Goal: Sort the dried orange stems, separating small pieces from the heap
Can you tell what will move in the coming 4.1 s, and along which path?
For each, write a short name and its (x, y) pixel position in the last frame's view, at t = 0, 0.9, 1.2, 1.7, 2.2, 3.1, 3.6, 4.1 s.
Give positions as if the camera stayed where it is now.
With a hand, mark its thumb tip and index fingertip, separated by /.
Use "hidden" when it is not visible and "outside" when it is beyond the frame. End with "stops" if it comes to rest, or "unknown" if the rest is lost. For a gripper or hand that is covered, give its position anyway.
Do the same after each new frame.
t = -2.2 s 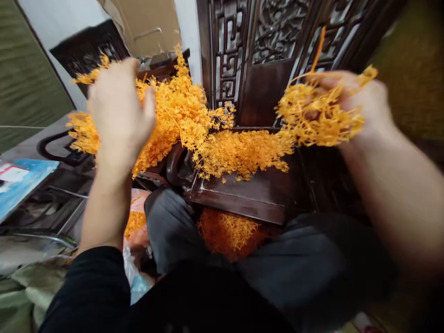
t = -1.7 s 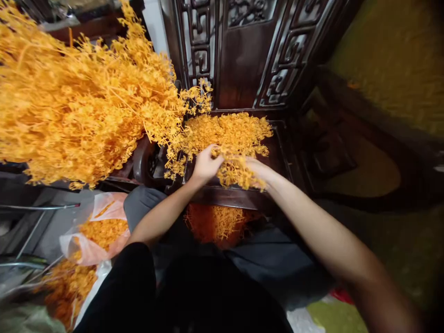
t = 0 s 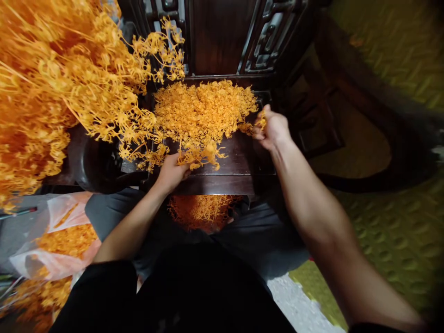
branched dried orange sprig: (200, 155) (205, 160) (205, 161) (207, 160) (214, 174) (214, 169) (203, 169) (204, 164)
left hand: (196, 162)/(193, 162) (202, 163)/(196, 165) (200, 164)/(194, 165) (199, 165)/(204, 161) (204, 171)/(208, 174) (194, 178)/(200, 180) (191, 169)/(195, 169) (193, 165)/(194, 166)
right hand: (265, 99)/(263, 114) (245, 122)/(245, 116) (246, 113)/(241, 114) (213, 146)/(214, 138) (206, 163)/(209, 166) (229, 138)/(241, 143) (249, 105)/(237, 116) (222, 125)/(226, 116)

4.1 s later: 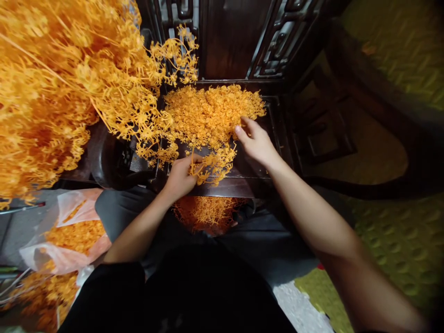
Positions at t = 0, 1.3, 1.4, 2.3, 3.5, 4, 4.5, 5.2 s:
branched dried orange sprig: (213, 166) (211, 160) (208, 155) (203, 158) (211, 175) (210, 175) (212, 180) (210, 178)
left hand: (202, 166)/(204, 167) (208, 158)/(200, 164) (207, 157)/(199, 164) (199, 156)/(194, 163) (207, 172)/(201, 176) (207, 170)/(203, 173) (214, 182)/(209, 184) (209, 177)/(202, 180)
right hand: (233, 128)/(236, 120) (261, 104)/(243, 122) (251, 110)/(240, 117) (262, 109)/(259, 124) (259, 116)/(260, 116) (242, 132)/(248, 123) (217, 171)/(208, 156) (230, 149)/(224, 147)

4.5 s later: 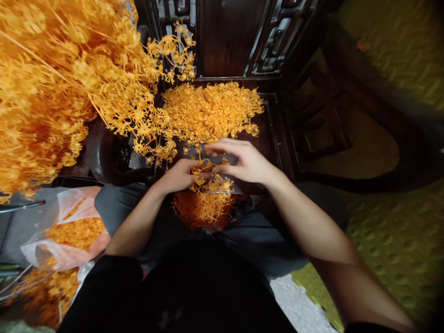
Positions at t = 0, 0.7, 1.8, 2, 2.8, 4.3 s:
branched dried orange sprig: (210, 176) (208, 174) (206, 178) (201, 173) (211, 166) (192, 159)
left hand: (211, 177)/(207, 179) (206, 173)/(199, 176) (205, 170)/(199, 178) (194, 167)/(191, 173) (203, 151)/(199, 157) (184, 144)/(181, 153)
right hand: (214, 166)/(205, 151) (227, 145)/(221, 143) (200, 170)/(200, 166) (228, 139)/(227, 141) (229, 138)/(226, 129) (253, 149)/(253, 155)

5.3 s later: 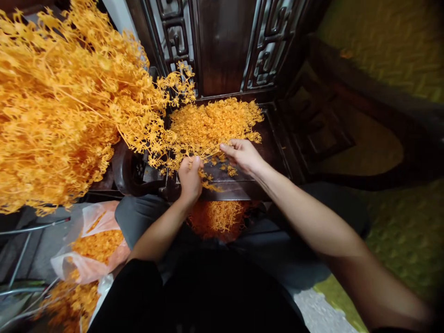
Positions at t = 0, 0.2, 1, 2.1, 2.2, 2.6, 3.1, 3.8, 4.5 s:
branched dried orange sprig: (207, 165) (200, 166) (213, 172) (215, 166) (212, 166) (201, 167) (210, 169) (217, 170) (207, 173)

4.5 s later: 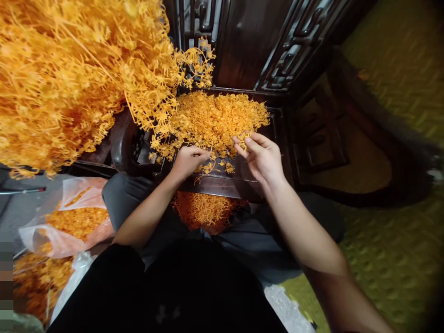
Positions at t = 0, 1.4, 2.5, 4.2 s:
branched dried orange sprig: (208, 164) (218, 156) (223, 159) (222, 159)
left hand: (209, 155)/(210, 157) (209, 156)/(211, 140) (215, 167)/(209, 163) (217, 171)/(207, 169)
right hand: (243, 139)/(247, 137) (224, 155)/(227, 149) (249, 152)/(243, 135) (244, 123)/(242, 138)

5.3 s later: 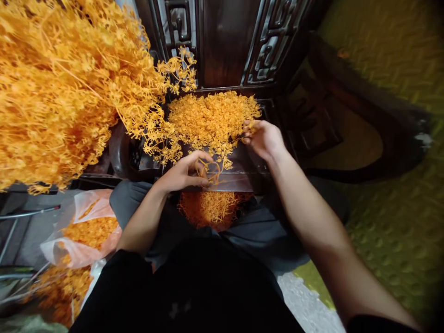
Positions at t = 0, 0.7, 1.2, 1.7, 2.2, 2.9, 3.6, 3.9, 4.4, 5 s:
branched dried orange sprig: (209, 169) (212, 228) hidden hidden hidden hidden hidden hidden hidden hidden
branched dried orange sprig: hidden hidden (166, 146) (193, 165) (200, 162) (197, 161) (185, 157) (187, 158) (189, 160) (191, 155)
right hand: (257, 120)/(255, 124) (206, 205)/(195, 198) unknown

